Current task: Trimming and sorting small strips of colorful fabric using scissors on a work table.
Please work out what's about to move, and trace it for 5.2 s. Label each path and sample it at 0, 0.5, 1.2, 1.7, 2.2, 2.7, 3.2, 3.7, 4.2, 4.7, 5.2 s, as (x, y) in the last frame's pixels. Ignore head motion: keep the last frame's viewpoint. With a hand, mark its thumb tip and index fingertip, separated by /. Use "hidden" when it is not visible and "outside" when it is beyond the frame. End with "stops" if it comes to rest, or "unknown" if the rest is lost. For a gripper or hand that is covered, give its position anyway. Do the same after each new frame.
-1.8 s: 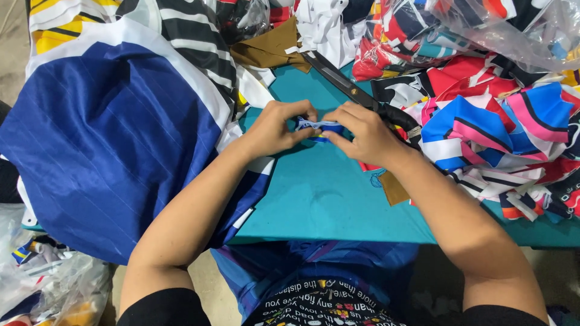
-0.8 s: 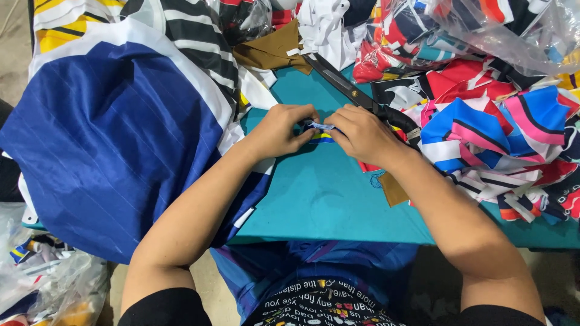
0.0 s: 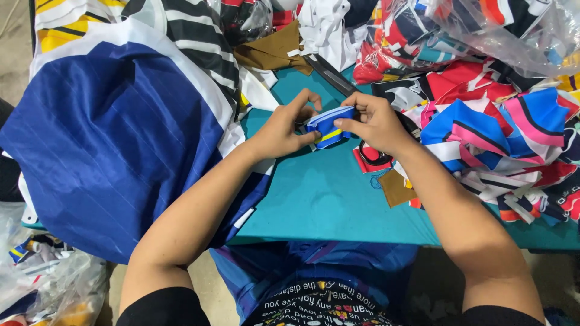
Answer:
dark blue fabric strip with yellow stripe: (329, 128) (332, 131) (329, 132) (321, 126) (320, 124) (323, 124) (328, 125) (327, 130) (325, 121) (329, 115) (342, 97)
left hand: (319, 135)/(321, 111) (323, 134)/(333, 135) (324, 109)/(327, 129) (320, 124)/(322, 125) (317, 126)/(317, 116) (317, 123)/(320, 118) (320, 130)/(326, 127) (320, 129)/(328, 120) (321, 122)/(325, 112) (325, 121)/(329, 121) (347, 98)/(342, 100)
right hand: (335, 123)/(338, 113) (339, 121)/(339, 112) (331, 121)/(331, 116) (330, 127)/(330, 108) (327, 130)/(326, 109) (325, 128)/(327, 118) (331, 122)/(327, 113) (337, 118)/(327, 119) (330, 126)/(324, 116) (332, 121)/(331, 111) (342, 107)/(342, 98)

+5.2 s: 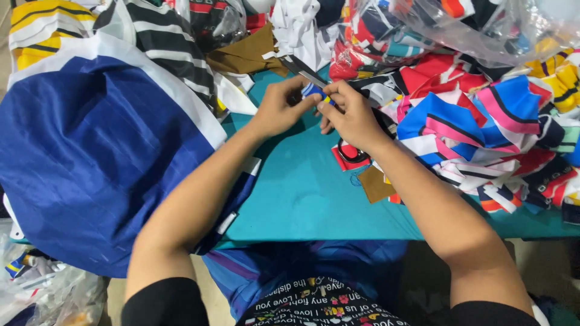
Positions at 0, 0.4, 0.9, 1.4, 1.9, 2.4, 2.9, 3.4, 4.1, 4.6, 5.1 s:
dark blue fabric strip with yellow stripe: (318, 94) (317, 95) (476, 9) hidden hidden hidden hidden hidden hidden hidden hidden
narrow blue and pink fabric strip: hidden hidden hidden hidden hidden hidden hidden hidden (406, 108) (392, 85) (301, 88)
wide blue and pink striped fabric piece: (471, 120) (471, 120) (471, 120) (471, 120) (471, 120) (471, 120) (471, 120) (473, 121) (479, 131) (479, 133) (474, 131)
left hand: (321, 94)/(317, 96) (305, 83)/(309, 94) (318, 100)/(313, 103) (320, 106)/(316, 108) (323, 112)/(320, 115) (322, 111)/(322, 113) (404, 111)/(402, 99) (424, 131)/(413, 119) (403, 96)/(404, 92) (376, 52)/(380, 60) (237, 40)/(242, 61)
right hand: (319, 104)/(319, 95) (325, 103)/(324, 88) (475, 27)/(481, 8) (476, 48)/(486, 5) (404, 172)/(402, 143) (430, 189)/(399, 166) (420, 155)/(414, 145) (430, 152)/(443, 132) (437, 146)/(436, 155) (431, 148)/(445, 137) (413, 160)/(418, 149)

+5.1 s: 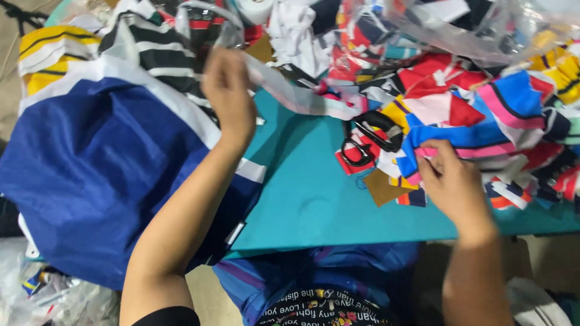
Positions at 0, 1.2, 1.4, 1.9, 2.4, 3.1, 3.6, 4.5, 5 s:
narrow blue and pink fabric strip: (304, 98) (320, 133) (317, 131) (318, 127) (337, 133) (320, 119) (311, 113) (351, 92) (324, 132)
left hand: (239, 56)/(245, 75) (307, 119)/(309, 110) (308, 114)/(301, 113) (308, 121)/(295, 131) (312, 159)/(329, 119) (308, 121)/(313, 85) (283, 109)/(301, 82) (327, 147)/(314, 145) (306, 116)/(309, 104)
right hand: (420, 161)/(425, 150) (323, 123)/(315, 111) (312, 131)/(316, 116) (337, 119)/(327, 117) (383, 84)/(370, 84) (322, 126)/(320, 121) (320, 146)/(324, 150) (361, 107)/(351, 72) (334, 144)/(309, 133)

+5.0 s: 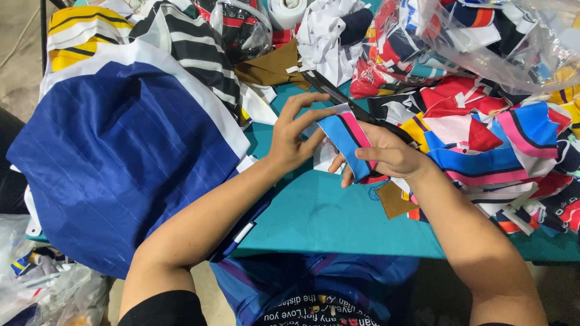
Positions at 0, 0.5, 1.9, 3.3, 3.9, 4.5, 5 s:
narrow blue and pink fabric strip: (346, 140) (347, 110) (314, 114) (342, 154) stops
left hand: (330, 123)/(335, 111) (326, 125)/(333, 114) (289, 89)/(280, 88) (337, 147)/(336, 145) (336, 143)/(337, 143) (336, 143)/(336, 142) (337, 141)/(340, 138)
right hand: (356, 153)/(331, 140) (358, 119)/(336, 96) (343, 136)/(347, 136) (382, 196)/(363, 174) (405, 146)/(407, 116) (368, 173)/(390, 180) (404, 137)/(401, 125)

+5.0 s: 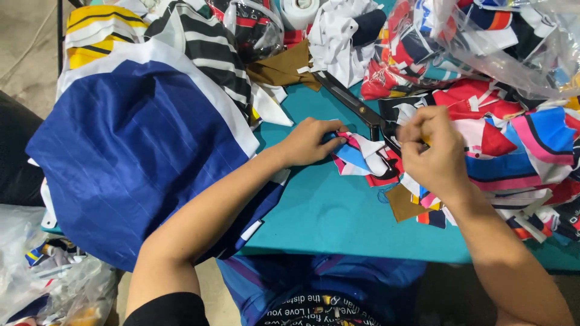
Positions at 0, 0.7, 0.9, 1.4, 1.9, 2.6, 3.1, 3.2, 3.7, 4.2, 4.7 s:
narrow blue and pink fabric strip: (353, 154) (357, 152) (355, 151) (354, 151) (351, 147) (330, 153) (328, 138) (327, 135) (329, 134) (331, 139) (335, 141)
left hand: (346, 140)/(348, 137) (351, 139)/(340, 137) (350, 138)/(342, 136) (352, 130)/(346, 136) (352, 126)/(345, 135) (342, 140)/(338, 148) (334, 110)/(337, 115) (330, 107)/(334, 109) (329, 107)/(333, 98) (338, 120)/(345, 120) (342, 120)/(344, 129)
right hand: (414, 137)/(412, 125) (397, 145)/(396, 123) (386, 118)/(359, 108) (371, 120)/(358, 127) (353, 126)/(358, 97) (376, 140)/(362, 111) (376, 129)/(374, 83) (382, 129)/(366, 104) (382, 126)/(368, 136) (350, 136)/(350, 106) (346, 140)/(364, 124)

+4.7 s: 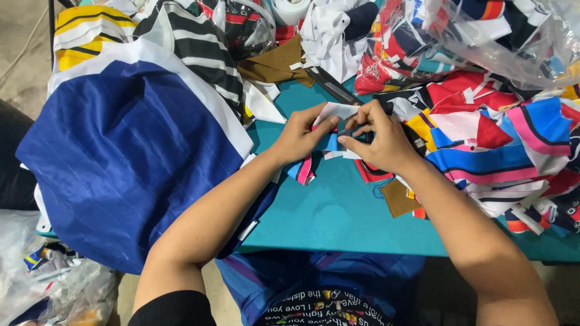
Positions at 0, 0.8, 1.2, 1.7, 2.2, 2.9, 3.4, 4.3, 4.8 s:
narrow blue and pink fabric strip: (330, 139) (327, 149) (326, 152) (331, 151) (332, 152) (332, 142) (340, 142) (337, 142) (336, 133)
left hand: (336, 117)/(338, 127) (340, 120)/(328, 139) (337, 118)/(325, 136) (339, 117)/(329, 132) (333, 109)/(324, 122) (343, 136)/(329, 145) (340, 137)/(332, 140) (337, 135)/(330, 138) (333, 120)/(328, 130)
right hand: (341, 138)/(358, 121) (333, 151)/(336, 141) (330, 150)/(332, 150) (338, 155)/(337, 151) (338, 158)/(346, 161) (343, 144)/(338, 145) (391, 134)/(385, 117) (372, 128)/(343, 103) (346, 123)/(348, 121)

